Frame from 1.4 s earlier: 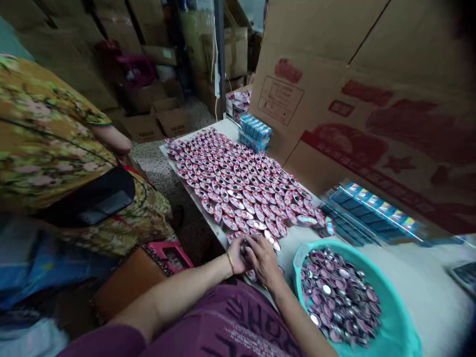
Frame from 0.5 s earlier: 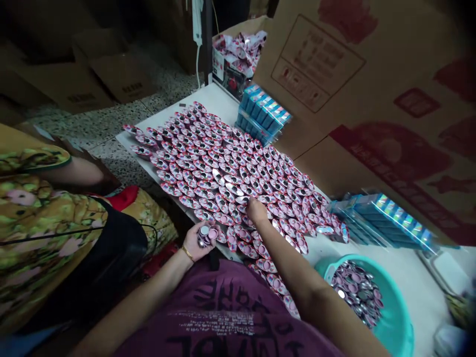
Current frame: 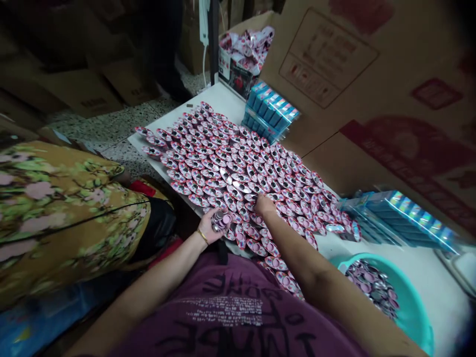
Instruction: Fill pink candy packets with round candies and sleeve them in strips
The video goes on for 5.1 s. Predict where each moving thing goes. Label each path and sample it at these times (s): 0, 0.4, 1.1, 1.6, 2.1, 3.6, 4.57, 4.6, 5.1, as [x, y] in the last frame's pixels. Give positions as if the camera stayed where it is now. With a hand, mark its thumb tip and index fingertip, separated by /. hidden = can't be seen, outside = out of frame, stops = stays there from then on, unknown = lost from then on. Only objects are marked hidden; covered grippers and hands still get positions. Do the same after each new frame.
handful of round pink foil candies: [221, 221] [220, 228] [225, 211] [223, 211] [240, 212] [254, 206] [264, 204] [264, 204] [273, 201]
left hand: [220, 207]/[226, 210] [219, 215]/[226, 216] [224, 200]/[228, 203] [223, 198]/[229, 200] [240, 200]/[247, 202] [255, 195]/[262, 197] [266, 195]/[272, 196] [266, 195]/[272, 196] [275, 189]/[279, 193]
right hand: [257, 205]/[259, 198] [257, 204]/[260, 198] [258, 197]/[258, 195] [249, 194]/[249, 188] [268, 194]/[264, 194] [291, 193]/[296, 187] [306, 192]/[308, 189] [305, 192]/[308, 188] [284, 195]/[283, 188]

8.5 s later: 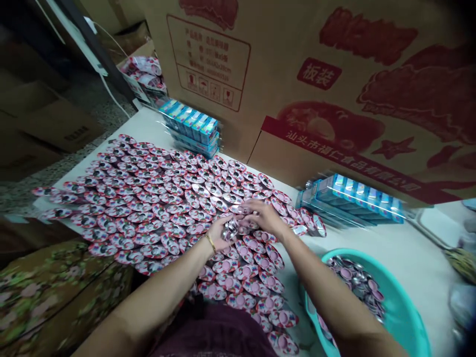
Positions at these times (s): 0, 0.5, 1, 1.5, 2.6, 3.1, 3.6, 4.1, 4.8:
handful of round pink foil candies: [231, 230] [224, 232] [217, 231] [221, 230] [218, 223] [206, 223] [208, 221] [201, 222] [207, 230]
left hand: [233, 217]/[239, 218] [228, 219]/[236, 219] [219, 218]/[228, 219] [227, 215]/[233, 216] [221, 206]/[228, 208] [207, 209]/[213, 208] [211, 209]/[214, 208] [202, 210]/[207, 208] [211, 216]/[216, 215]
right hand: [248, 214]/[243, 206] [257, 203]/[257, 206] [260, 193]/[262, 187] [233, 209]/[232, 212] [227, 202]/[227, 205] [251, 188]/[255, 181] [216, 220]/[210, 217] [250, 178]/[252, 173] [213, 212]/[210, 213]

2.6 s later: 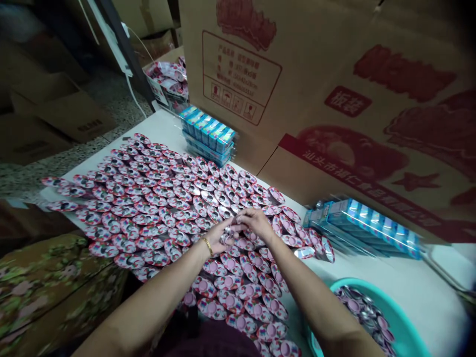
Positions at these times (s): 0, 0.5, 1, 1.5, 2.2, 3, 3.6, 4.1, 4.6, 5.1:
handful of round pink foil candies: [227, 235] [215, 233] [217, 232] [209, 232] [216, 241] [201, 245] [209, 251] [196, 244] [201, 250] [179, 257]
left hand: [232, 218]/[239, 221] [217, 219]/[223, 219] [220, 219]/[224, 219] [211, 219]/[217, 218] [221, 228]/[225, 226] [204, 231]/[214, 224] [213, 230]/[222, 233] [197, 236]/[203, 229] [201, 242]/[205, 232] [182, 252]/[184, 239]
right hand: [239, 214]/[237, 217] [261, 201]/[265, 194] [226, 232]/[219, 228] [260, 190]/[263, 185] [224, 223]/[220, 224] unknown

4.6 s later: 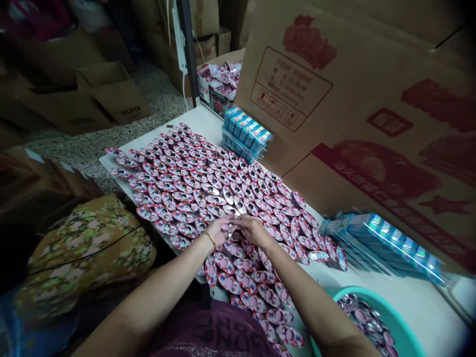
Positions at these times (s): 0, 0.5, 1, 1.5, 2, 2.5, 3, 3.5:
handful of round pink foil candies: [229, 229] [211, 231] [192, 247] [177, 258] [174, 273] [152, 278] hidden hidden
left hand: [230, 222]/[234, 215] [213, 227]/[216, 217] [191, 246]/[194, 235] [178, 254]/[183, 242] [179, 263]/[185, 261] [156, 271]/[163, 263] [149, 257]/[167, 260] [154, 260]/[163, 256]
right hand: [238, 225]/[229, 224] [236, 244]/[232, 239] [223, 239]/[222, 237] [216, 232]/[218, 223] [182, 280]/[174, 277] [196, 259]/[198, 251] [161, 278]/[154, 273] [178, 250]/[174, 247]

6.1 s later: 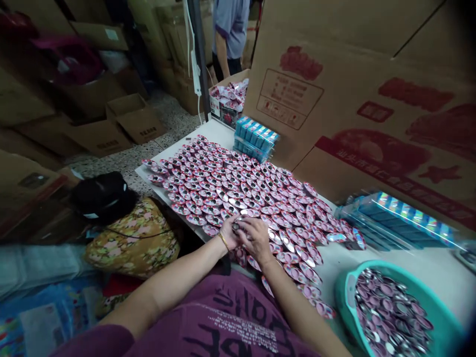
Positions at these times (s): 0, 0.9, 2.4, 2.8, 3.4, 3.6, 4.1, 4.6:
handful of round pink foil candies: [239, 229] [210, 206] [219, 219] [216, 214] [211, 204] [214, 202] [220, 200] [227, 206]
left hand: [240, 215]/[245, 217] [212, 197]/[214, 201] [221, 208]/[228, 215] unknown
right hand: [241, 230]/[239, 223] [252, 200]/[256, 196] unknown

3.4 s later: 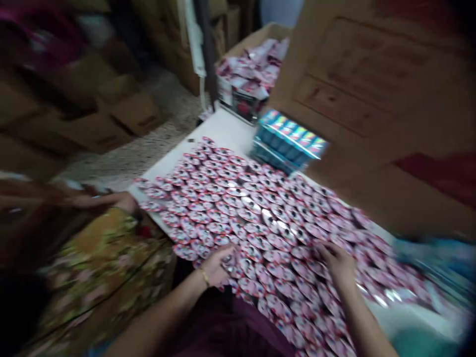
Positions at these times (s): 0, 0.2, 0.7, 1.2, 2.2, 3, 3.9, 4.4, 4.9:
handful of round pink foil candies: [229, 262] [234, 259] [242, 257] [252, 261] [250, 248] [244, 259] [237, 254] [242, 271] [243, 261]
left hand: [236, 249]/[241, 251] [238, 247]/[243, 248] [246, 244]/[251, 245] [257, 244]/[257, 248] [253, 234]/[257, 239] [250, 249]/[257, 248] [233, 233]/[240, 246] [251, 258]/[250, 257] [250, 254]/[250, 254]
right hand: [322, 247]/[320, 245] [321, 237]/[319, 238] [305, 234]/[313, 228] [250, 257]/[245, 254] [290, 232]/[295, 224] [277, 229]/[276, 229] [237, 253]/[234, 249] [251, 255]/[250, 253] [251, 260]/[249, 263]

